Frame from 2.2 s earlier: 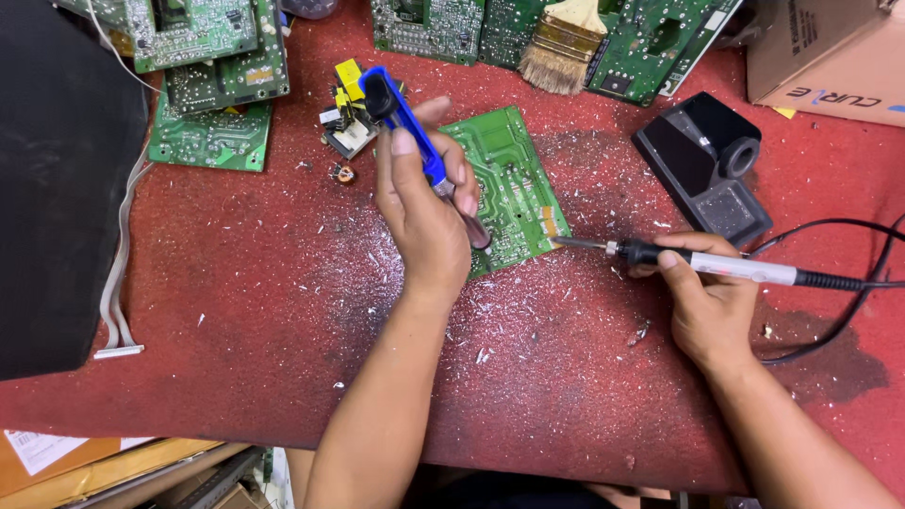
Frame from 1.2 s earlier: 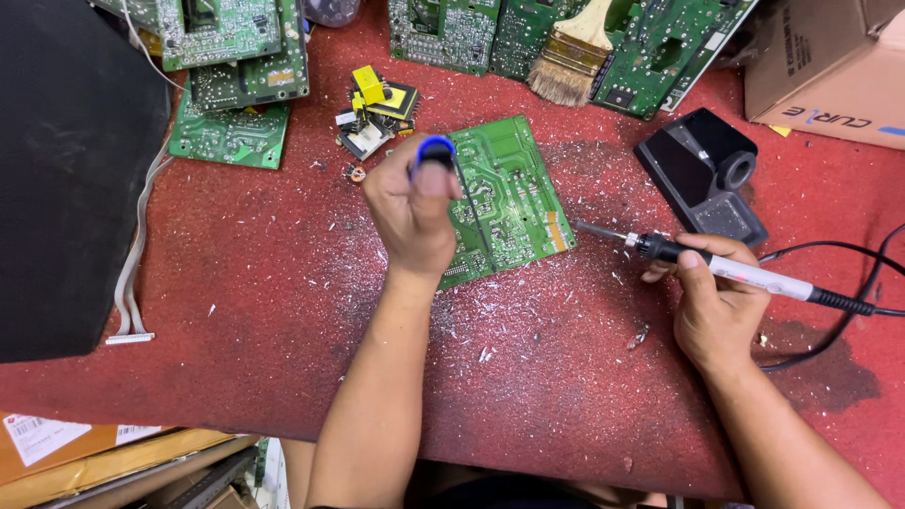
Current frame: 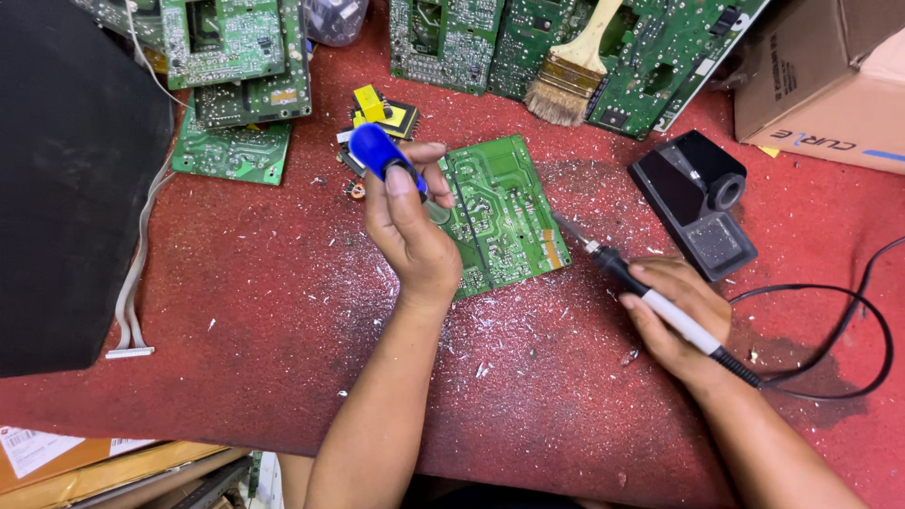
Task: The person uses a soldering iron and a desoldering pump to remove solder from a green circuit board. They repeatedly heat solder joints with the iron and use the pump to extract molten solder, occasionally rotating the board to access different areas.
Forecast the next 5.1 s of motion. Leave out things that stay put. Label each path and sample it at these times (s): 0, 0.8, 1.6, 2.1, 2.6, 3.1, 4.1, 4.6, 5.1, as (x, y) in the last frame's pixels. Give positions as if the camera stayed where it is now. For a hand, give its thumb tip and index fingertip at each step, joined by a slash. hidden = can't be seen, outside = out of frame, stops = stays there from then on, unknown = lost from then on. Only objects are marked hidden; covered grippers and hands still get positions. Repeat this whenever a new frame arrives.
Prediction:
blue and silver desoldering pump: (400, 174) (322, 156) (355, 149) (382, 141) (455, 175) (497, 185) (510, 185) stops
black and white soldering iron: (648, 297) (646, 336) (683, 290) (679, 271) (700, 270) (691, 271) (688, 273) (684, 284) (676, 290)
green circuit board with black stripe and orange patch: (481, 221) (481, 222) (497, 200) (499, 205) (504, 197) stops
left hand: (393, 173)/(433, 151) (309, 174)/(330, 116) (347, 156)/(364, 117) (376, 150)/(408, 132) (430, 169)/(474, 144) (489, 181)/(523, 166) (508, 186)/(539, 172) (517, 189)/(547, 175) (510, 189)/(539, 170)
right hand: (624, 298)/(634, 272) (615, 332)/(615, 315) (663, 285)/(662, 266) (665, 263)/(655, 250) (692, 257)/(679, 254) (679, 259)/(668, 255) (675, 261)/(663, 257) (662, 273)/(657, 265) (656, 281)/(651, 271)

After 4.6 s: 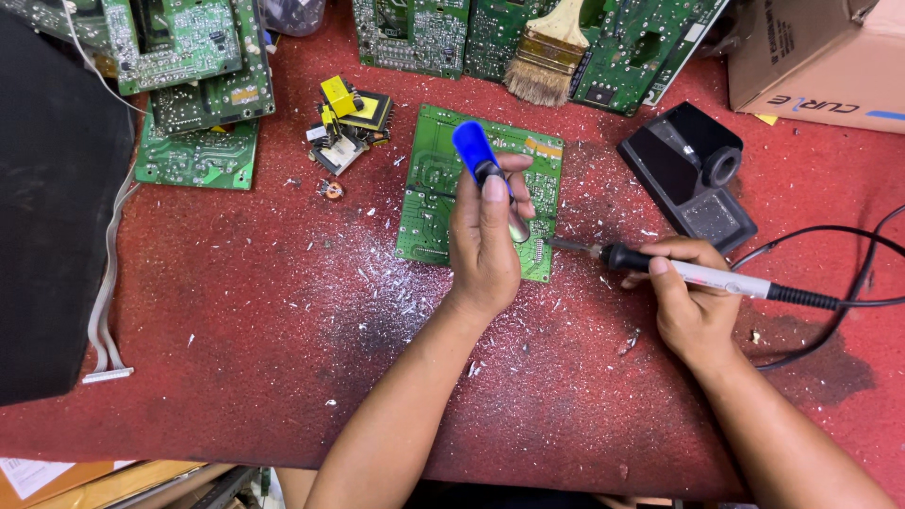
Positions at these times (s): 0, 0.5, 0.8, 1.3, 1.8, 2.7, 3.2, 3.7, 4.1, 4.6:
blue and silver desoldering pump: (492, 181) (489, 182) (489, 182) (494, 183) (497, 183) (490, 184) (493, 183) (504, 190) (403, 189) (399, 190)
black and white soldering iron: (679, 270) (670, 278) (667, 282) (659, 289) (655, 292) (656, 292) (677, 263) (723, 239) (705, 245) (689, 253)
left hand: (493, 184)/(526, 166) (485, 185)/(517, 161) (503, 188)/(515, 158) (507, 190)/(522, 161) (514, 193)/(528, 165) (508, 189)/(517, 159) (513, 189)/(518, 157) (535, 196)/(540, 170) (288, 177)/(406, 190) (364, 155)/(370, 127)
right hand: (656, 259)/(650, 250) (649, 270)/(643, 259) (645, 277)/(637, 262) (638, 285)/(631, 269) (635, 290)/(627, 274) (635, 293)/(628, 275) (656, 253)/(646, 244) (714, 228)/(704, 224) (696, 233)/(680, 231) (677, 240)/(661, 237)

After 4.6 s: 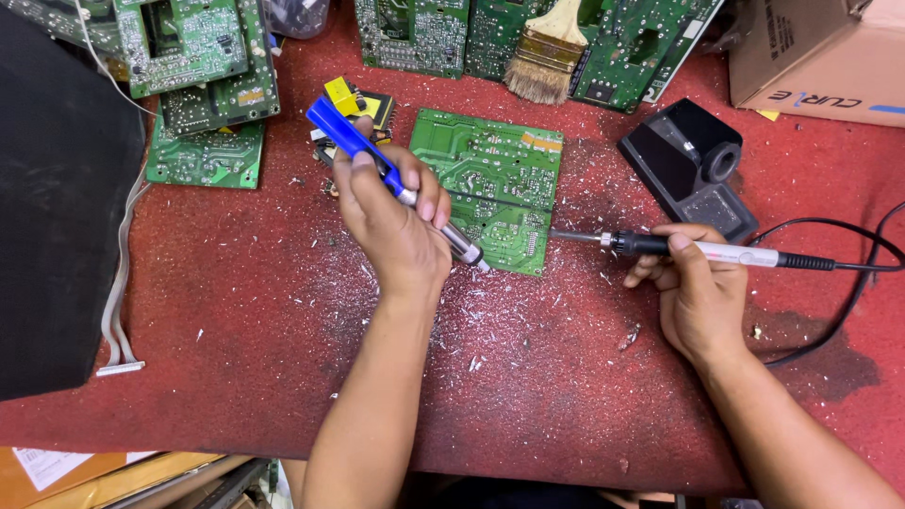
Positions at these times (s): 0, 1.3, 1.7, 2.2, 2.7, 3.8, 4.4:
blue and silver desoldering pump: (399, 188) (420, 154) (419, 155) (359, 185) (360, 189) (379, 193) (316, 162)
black and white soldering iron: (687, 249) (666, 252) (658, 254) (665, 256) (671, 252) (621, 209) (697, 209)
green circuit board with black stripe and orange patch: (479, 191) (479, 191) (479, 191) (479, 191) (479, 191) (476, 194) (488, 219)
left hand: (365, 153)/(370, 126) (432, 146)/(431, 121) (428, 145)/(426, 114) (267, 187)/(381, 190) (299, 164)/(381, 177) (376, 176)/(394, 177) (300, 136)/(335, 114)
right hand: (675, 236)/(659, 233) (647, 255)/(659, 239) (648, 257)/(647, 240) (654, 259)/(655, 241) (663, 255)/(663, 238) (635, 209)/(610, 192) (698, 208)/(687, 194)

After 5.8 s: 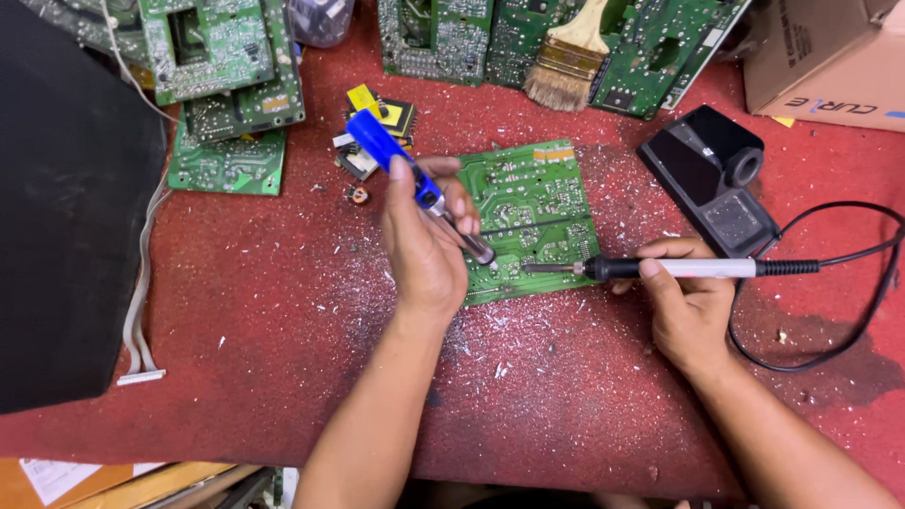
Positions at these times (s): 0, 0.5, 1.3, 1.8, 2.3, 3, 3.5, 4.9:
blue and silver desoldering pump: (424, 191) (415, 189) (415, 189) (349, 185) (345, 180) (602, 347) (577, 364) (576, 365)
black and white soldering iron: (665, 267) (651, 271) (634, 282) (631, 286) (617, 285) (673, 237) (647, 231) (643, 221)
left hand: (393, 167)/(450, 162) (389, 167)/(445, 171) (393, 166)/(449, 171) (308, 164)/(368, 156) (316, 165)/(372, 153) (623, 318)/(620, 296) (588, 342)/(585, 299) (586, 339)/(588, 297)
right hand: (641, 262)/(642, 253) (642, 271)/(632, 253) (623, 282)/(615, 263) (616, 288)/(609, 264) (590, 290)/(596, 272) (660, 233)/(661, 218) (626, 231)/(631, 211) (623, 216)/(630, 196)

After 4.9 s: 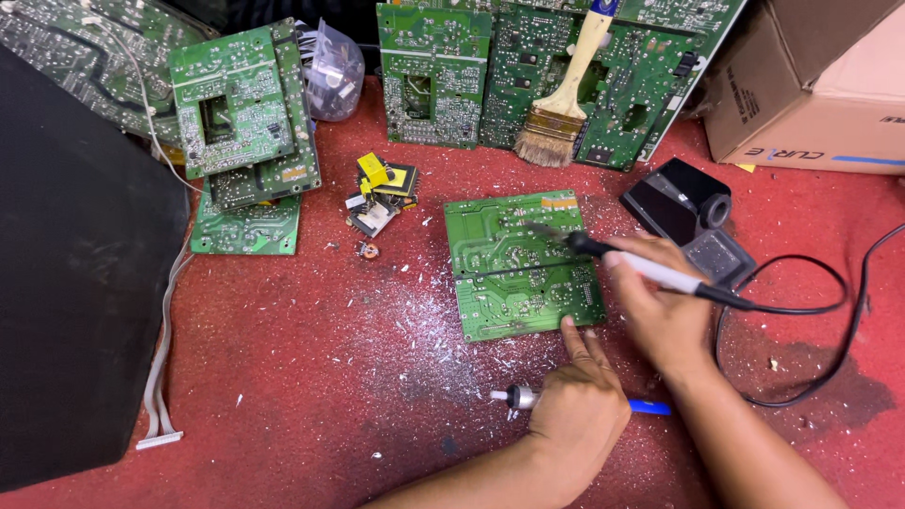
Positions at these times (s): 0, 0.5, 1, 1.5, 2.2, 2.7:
blue and silver desoldering pump: (581, 402) (581, 401) (585, 398) (584, 397) (587, 397) (553, 352)
green circuit board with black stripe and orange patch: (523, 264) (525, 263) (525, 268) (524, 267) (539, 259) (544, 264)
left hand: (589, 376)/(587, 335) (588, 377)/(588, 334) (598, 375)/(596, 334) (599, 376)/(596, 339) (605, 374)/(603, 332) (560, 330)/(557, 313)

